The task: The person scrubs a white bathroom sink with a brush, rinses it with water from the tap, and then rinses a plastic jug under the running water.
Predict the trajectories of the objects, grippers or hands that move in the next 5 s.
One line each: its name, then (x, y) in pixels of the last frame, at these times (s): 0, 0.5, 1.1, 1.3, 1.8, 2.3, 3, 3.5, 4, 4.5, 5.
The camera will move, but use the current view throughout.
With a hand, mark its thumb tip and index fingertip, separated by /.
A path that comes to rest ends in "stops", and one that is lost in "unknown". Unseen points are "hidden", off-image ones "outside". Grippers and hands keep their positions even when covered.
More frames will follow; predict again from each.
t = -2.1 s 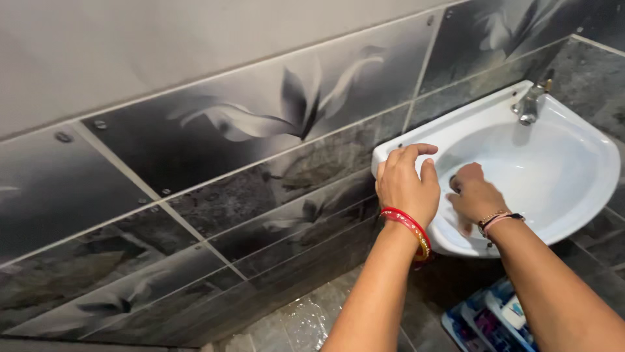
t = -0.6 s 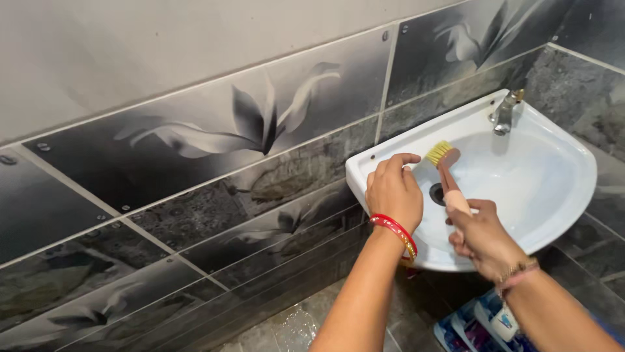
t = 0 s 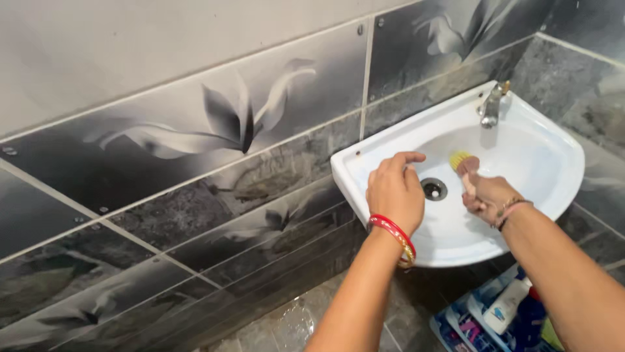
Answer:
pink scrub brush with yellow bristles: (471, 182) (491, 210) (541, 201) (506, 231) (562, 223) (596, 190) (461, 219) (464, 172) (464, 160) (405, 213) (489, 256)
left hand: (408, 170)/(420, 161) (418, 170)/(429, 159) (463, 173)/(473, 166) (474, 171)/(484, 165) (496, 175)/(507, 167) (515, 176)/(525, 165) (436, 148)/(446, 138) (406, 130)/(417, 123) (385, 141)/(395, 132) (355, 139)/(366, 130) (351, 162)/(360, 150)
right hand: (463, 171)/(458, 182) (515, 216)/(498, 206) (539, 208)/(555, 206) (533, 235)/(531, 231) (578, 238)/(569, 223) (612, 203)/(609, 204) (488, 221)/(473, 210) (472, 197)/(474, 188) (467, 182)/(468, 167) (423, 254)/(412, 214) (516, 287)/(497, 252)

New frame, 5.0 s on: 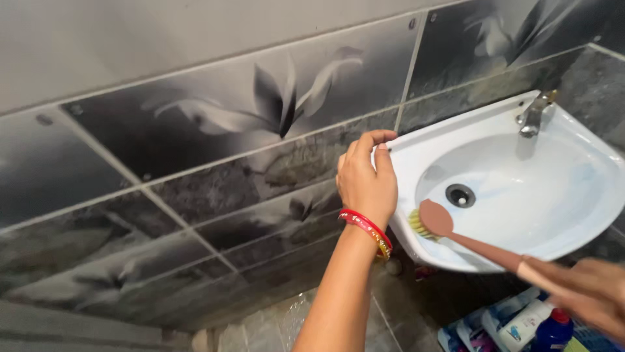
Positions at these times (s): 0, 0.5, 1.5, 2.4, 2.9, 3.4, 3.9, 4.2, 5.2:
pink scrub brush with yellow bristles: (508, 260) (526, 242) (504, 187) (534, 250) (591, 231) (615, 188) (597, 226) (615, 181) (602, 156)
left hand: (381, 148)/(391, 137) (407, 181)/(414, 170) (407, 168)/(418, 159) (452, 130)/(466, 126) (471, 137)/(488, 131) (521, 137)/(536, 130) (563, 130)/(572, 121) (572, 135)/(581, 126) (545, 152)/(542, 137)
right hand: (533, 294)/(516, 258) (535, 251)/(528, 236) (496, 189)/(490, 194) (549, 264)/(548, 251) (617, 243)/(616, 230) outside/(620, 196) outside/(607, 213) outside/(610, 175) (619, 188)/outside

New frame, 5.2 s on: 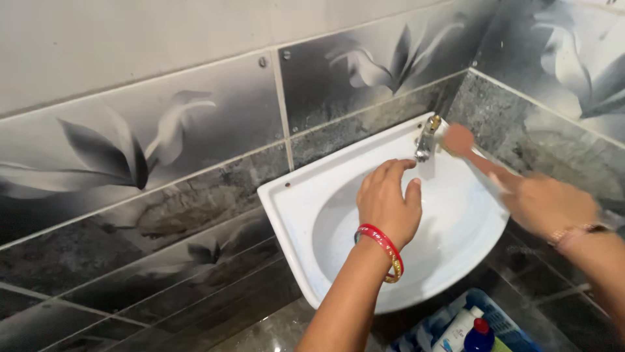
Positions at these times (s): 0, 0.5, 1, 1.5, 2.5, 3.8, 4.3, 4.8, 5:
pink scrub brush with yellow bristles: (490, 169) (497, 219) (480, 260) (467, 289) (435, 209) (520, 196) (493, 191) (448, 245) (484, 225)
left hand: (415, 182)/(412, 165) (391, 168)/(395, 154) (368, 181)/(375, 167) (383, 201)/(389, 190) (384, 167)/(388, 156) (424, 156)/(428, 144) (390, 156)/(396, 143) (365, 157)/(371, 145) (342, 157)/(349, 146)
right hand: (506, 199)/(520, 193) (511, 232)/(489, 215) (504, 282)/(492, 276) (475, 321)/(481, 299) (441, 209)/(427, 201) (555, 210)/(510, 193) (525, 207)/(487, 188) (468, 251)/(466, 241) (501, 238)/(486, 225)

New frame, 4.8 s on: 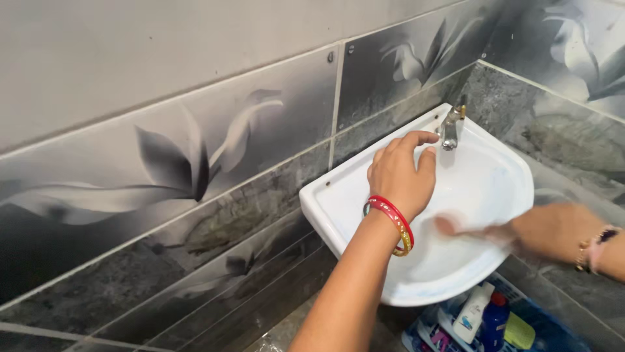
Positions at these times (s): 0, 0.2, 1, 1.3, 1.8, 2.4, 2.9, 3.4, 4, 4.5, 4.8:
pink scrub brush with yellow bristles: (488, 234) (516, 212) (443, 188) (430, 218) (535, 206) (538, 199) (528, 202) (446, 202) (419, 222) (435, 233) (504, 239)
left hand: (431, 151)/(433, 140) (406, 153)/(409, 141) (373, 169)/(380, 157) (388, 168)/(395, 156) (452, 174)/(456, 163) (472, 185)/(471, 174) (456, 182)/(459, 170) (397, 167)/(403, 156) (390, 164)/(398, 154) (416, 162)/(423, 152) (452, 160)/(458, 150)
right hand: (511, 237)/(504, 228) (537, 223)/(517, 212) (452, 220)/(454, 192) (448, 253)/(438, 218) (563, 215)/(543, 207) (580, 197)/(526, 204) (562, 203)/(515, 201) (464, 208)/(456, 212) (441, 262)/(435, 222) (463, 268)/(450, 232) (549, 256)/(525, 237)

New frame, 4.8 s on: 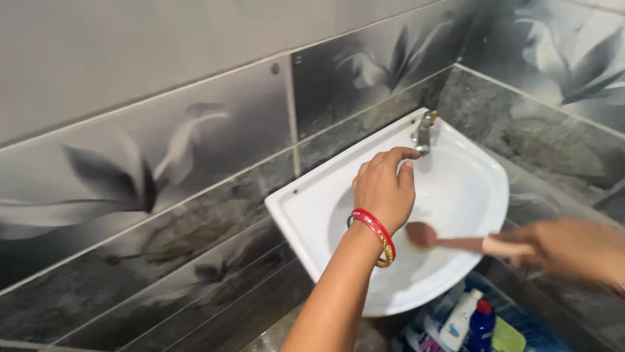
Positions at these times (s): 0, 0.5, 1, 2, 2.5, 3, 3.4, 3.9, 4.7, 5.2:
pink scrub brush with yellow bristles: (477, 244) (525, 182) (531, 191) (406, 259) (408, 237) (400, 245) (440, 273) (464, 253) (521, 204) (432, 252)
left hand: (408, 166)/(415, 155) (442, 163)/(447, 154) (432, 161)/(438, 152) (340, 178)/(349, 167) (320, 189)/(335, 180) (349, 196)/(364, 187) (379, 190)/(391, 183) (427, 190)/(432, 180) (439, 193)/(441, 182) (380, 184)/(385, 174)
right hand: (519, 262)/(498, 242) (548, 206)/(539, 181) (545, 211)/(534, 191) (437, 270)/(429, 261) (423, 263)/(428, 244) (422, 270)/(420, 245) (477, 296)/(464, 267) (518, 259)/(501, 244) (552, 220)/(532, 196) (471, 266)/(461, 251)

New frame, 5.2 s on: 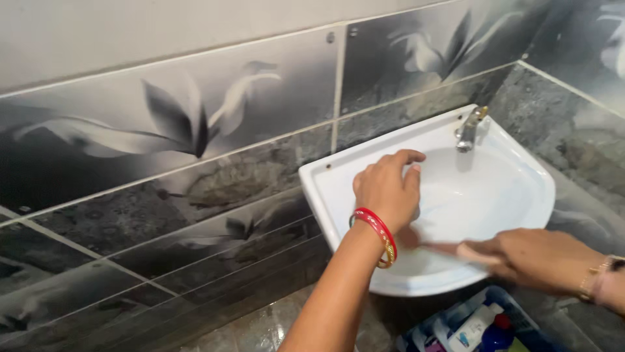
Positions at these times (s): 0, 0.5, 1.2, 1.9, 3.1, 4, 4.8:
pink scrub brush with yellow bristles: (455, 249) (438, 233) (444, 194) (439, 201) (567, 190) (502, 280) (452, 216)
left hand: (414, 169)/(421, 161) (369, 159)/(378, 152) (365, 161)/(377, 154) (384, 167)/(393, 160) (467, 175)/(475, 169) (454, 175)/(464, 171) (368, 179)/(382, 172)
right hand: (494, 269)/(486, 254) (469, 243)/(466, 249) (445, 215)/(448, 210) (447, 234)/(466, 232) (601, 214)/(581, 184) (524, 294)/(521, 283) (455, 235)/(461, 221)

